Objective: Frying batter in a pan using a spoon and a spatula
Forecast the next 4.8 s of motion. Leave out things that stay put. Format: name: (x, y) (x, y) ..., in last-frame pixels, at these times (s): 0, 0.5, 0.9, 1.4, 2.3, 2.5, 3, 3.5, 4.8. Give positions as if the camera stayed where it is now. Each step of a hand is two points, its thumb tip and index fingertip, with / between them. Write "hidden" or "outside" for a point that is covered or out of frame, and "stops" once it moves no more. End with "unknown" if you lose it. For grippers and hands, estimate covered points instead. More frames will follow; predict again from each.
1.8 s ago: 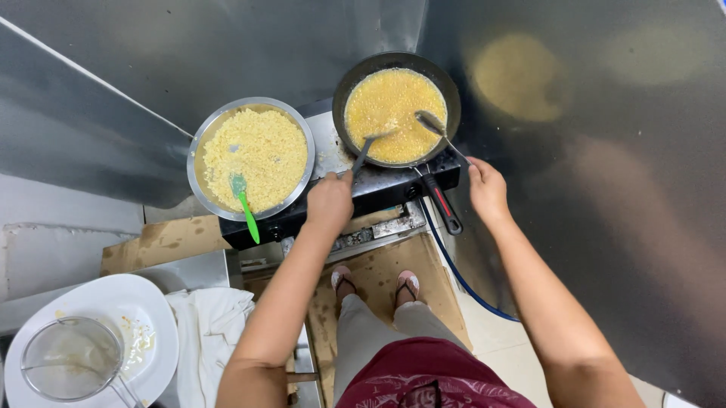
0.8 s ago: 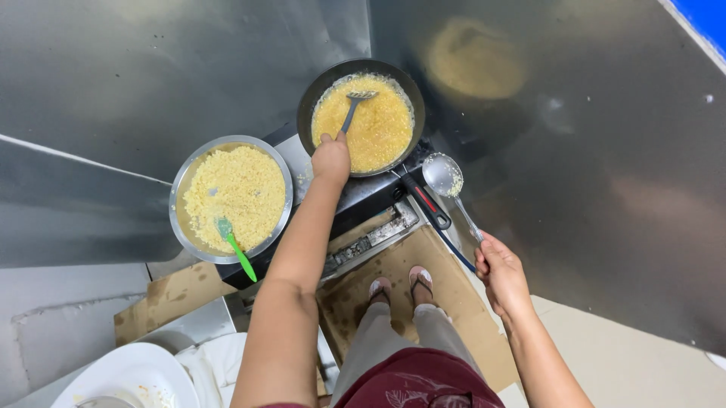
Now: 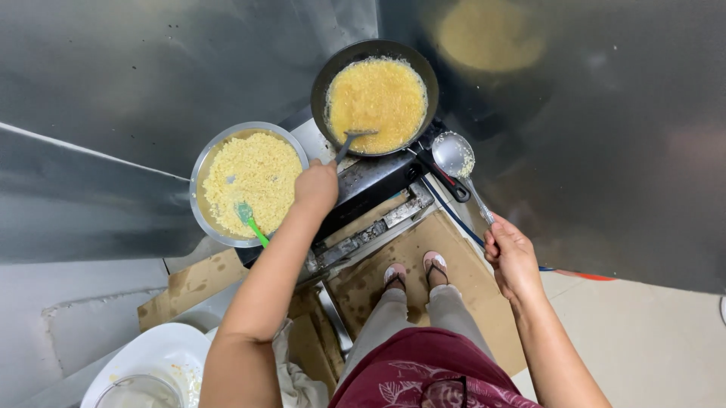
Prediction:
dark grey slotted spatula: (348, 142) (351, 140) (360, 106) (370, 101) (353, 151) (362, 144) (363, 101) (365, 103) (363, 124)
large metal serving spoon: (462, 170) (470, 181) (477, 177) (488, 180) (464, 174) (470, 174) (483, 179) (482, 179) (473, 181)
left hand: (329, 175)/(334, 167) (328, 173)/(333, 164) (347, 138)/(348, 132) (364, 137)/(363, 133) (329, 177)/(334, 180) (342, 178)/(346, 173) (353, 135)/(355, 128) (353, 140)/(352, 137) (346, 157)/(350, 150)
right hand: (495, 223)/(488, 212) (502, 238)/(495, 225) (517, 233)/(507, 220) (530, 235)/(518, 222) (507, 227)/(497, 215) (511, 228)/(501, 215) (523, 234)/(512, 222) (523, 232)/(513, 220) (514, 236)/(504, 224)

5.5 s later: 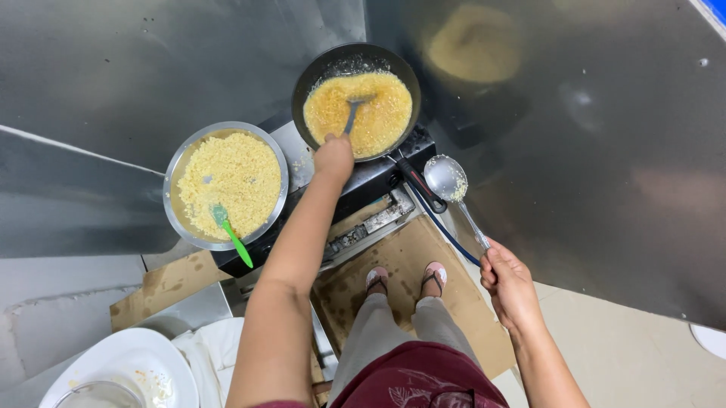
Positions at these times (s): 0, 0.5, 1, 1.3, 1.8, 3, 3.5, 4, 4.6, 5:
dark grey slotted spatula: (353, 110) (344, 146) (340, 147) (350, 128) (351, 126) (352, 140) (356, 141) (357, 137) (350, 123) (338, 117)
large metal serving spoon: (454, 193) (435, 191) (438, 188) (438, 191) (443, 190) (443, 188) (446, 186) (446, 186) (446, 184) (444, 180)
left hand: (342, 145)/(343, 141) (325, 174)/(326, 174) (322, 175)/(323, 176) (335, 162)/(335, 157) (342, 161)/(341, 159) (353, 176)/(348, 176) (355, 178)/(352, 177) (359, 178)/(355, 176) (347, 162)/(347, 163) (342, 169)/(334, 156)
right hand: (491, 250)/(482, 236) (475, 245)/(466, 232) (477, 243)/(469, 230) (476, 246)/(469, 233) (482, 246)/(473, 233) (484, 243)/(474, 230) (488, 240)/(478, 227) (488, 241)/(478, 228) (489, 238)/(478, 225) (489, 232)/(478, 219)

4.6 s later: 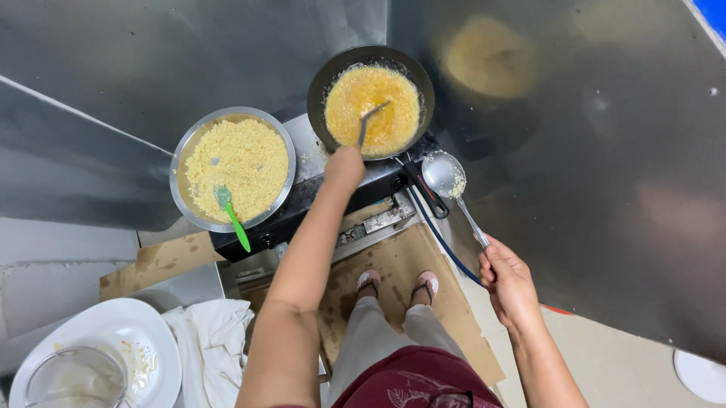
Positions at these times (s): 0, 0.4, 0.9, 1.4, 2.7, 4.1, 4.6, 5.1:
dark grey slotted spatula: (364, 120) (354, 112) (347, 126) (340, 126) (170, 152) (187, 165) (204, 181) (236, 166)
large metal serving spoon: (453, 189) (451, 185) (447, 179) (425, 144) (284, 156) (243, 153) (229, 150) (258, 139)
left hand: (357, 158)/(356, 159) (352, 163)/(345, 150) (352, 182)/(344, 170) (341, 181)/(336, 169) (159, 181)/(164, 175) (198, 214)/(195, 205) (196, 232)/(206, 226) (221, 216)/(234, 211)
right hand: (490, 247)/(480, 233) (491, 240)/(481, 227) (491, 228)/(480, 216) (459, 186)/(453, 178) (302, 162)/(304, 167) (273, 162)/(272, 169) (265, 159)/(262, 163) (295, 156)/(293, 158)

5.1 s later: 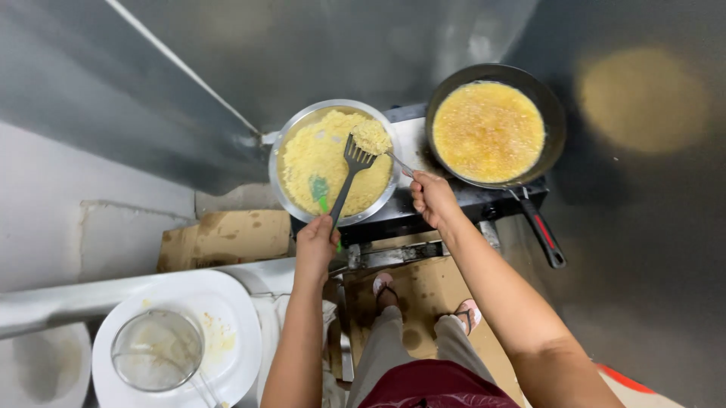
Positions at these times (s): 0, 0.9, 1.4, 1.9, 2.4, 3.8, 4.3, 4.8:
dark grey slotted spatula: (353, 170) (496, 166) (498, 156) (458, 175) (484, 132) (456, 177) (475, 136) (485, 119)
large metal serving spoon: (380, 146) (504, 146) (512, 141) (546, 162) (580, 203) (585, 213) (598, 219) (609, 190)
left hand: (328, 217)/(339, 215) (470, 220)/(467, 205) (475, 210)/(470, 195) (428, 203)/(428, 201) (452, 163)/(455, 153) (429, 198)/(428, 198) (449, 166)/(448, 158) (462, 152)/(461, 143)
right hand: (413, 172)/(409, 173) (518, 165)/(514, 164) (529, 168)/(524, 164) (575, 204)/(563, 196) (611, 261)/(597, 246) (620, 280)/(605, 261) (635, 287)/(617, 267) (643, 259)/(625, 242)

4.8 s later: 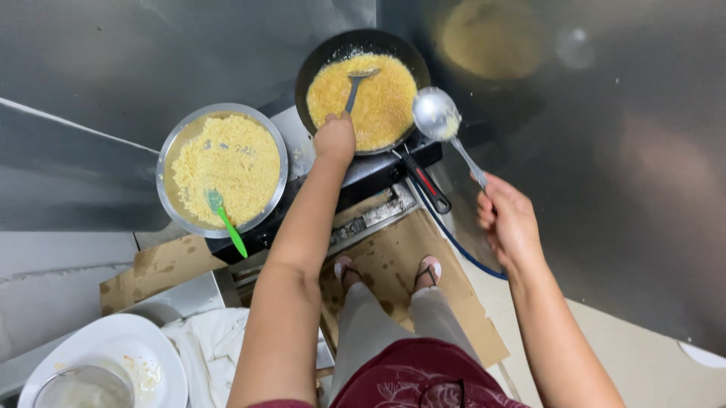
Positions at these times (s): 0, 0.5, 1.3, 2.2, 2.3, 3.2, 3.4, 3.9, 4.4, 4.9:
dark grey slotted spatula: (355, 86) (359, 129) (348, 127) (352, 127) (345, 126) (349, 126) (362, 113) stops
large metal serving spoon: (446, 129) (403, 80) (391, 91) (392, 113) (401, 109) (446, 153) (439, 157) (438, 164) stops
left hand: (344, 125)/(343, 115) (333, 176)/(340, 156) (328, 188)/(331, 171) (341, 173)/(341, 160) (336, 178)/(337, 163) (344, 170)/(343, 169) (354, 155)/(351, 148) stops
right hand: (488, 186)/(474, 174) (437, 117)/(427, 109) (418, 125)/(417, 103) (437, 144)/(430, 123) (444, 144)/(439, 123) (478, 211)/(470, 196) (473, 214)/(464, 199) (477, 224)/(466, 207) stops

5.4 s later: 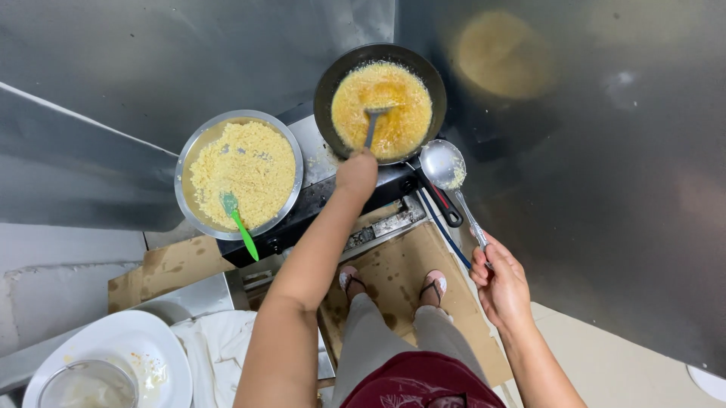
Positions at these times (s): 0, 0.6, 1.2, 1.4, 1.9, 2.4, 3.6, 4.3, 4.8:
dark grey slotted spatula: (373, 120) (365, 109) (357, 129) (356, 120) (351, 136) (253, 179) (274, 181) (274, 181) (264, 180)
large metal serving spoon: (451, 181) (454, 176) (451, 158) (447, 156) (439, 155) (428, 148) (510, 155) (503, 149) (470, 146)
left hand: (366, 162)/(362, 162) (357, 157)/(354, 145) (349, 182)/(345, 169) (350, 182)/(347, 168) (348, 186)/(345, 176) (289, 228)/(280, 218) (418, 193)/(420, 194) (384, 218)/(382, 208) (285, 244)/(274, 220)
right hand: (489, 246)/(477, 228) (490, 241)/(479, 223) (483, 223)/(473, 205) (477, 216)/(466, 200) (466, 211)/(457, 196) (460, 204)/(449, 189) (562, 235)/(539, 215) (550, 227)/(530, 206) (512, 224)/(497, 201)

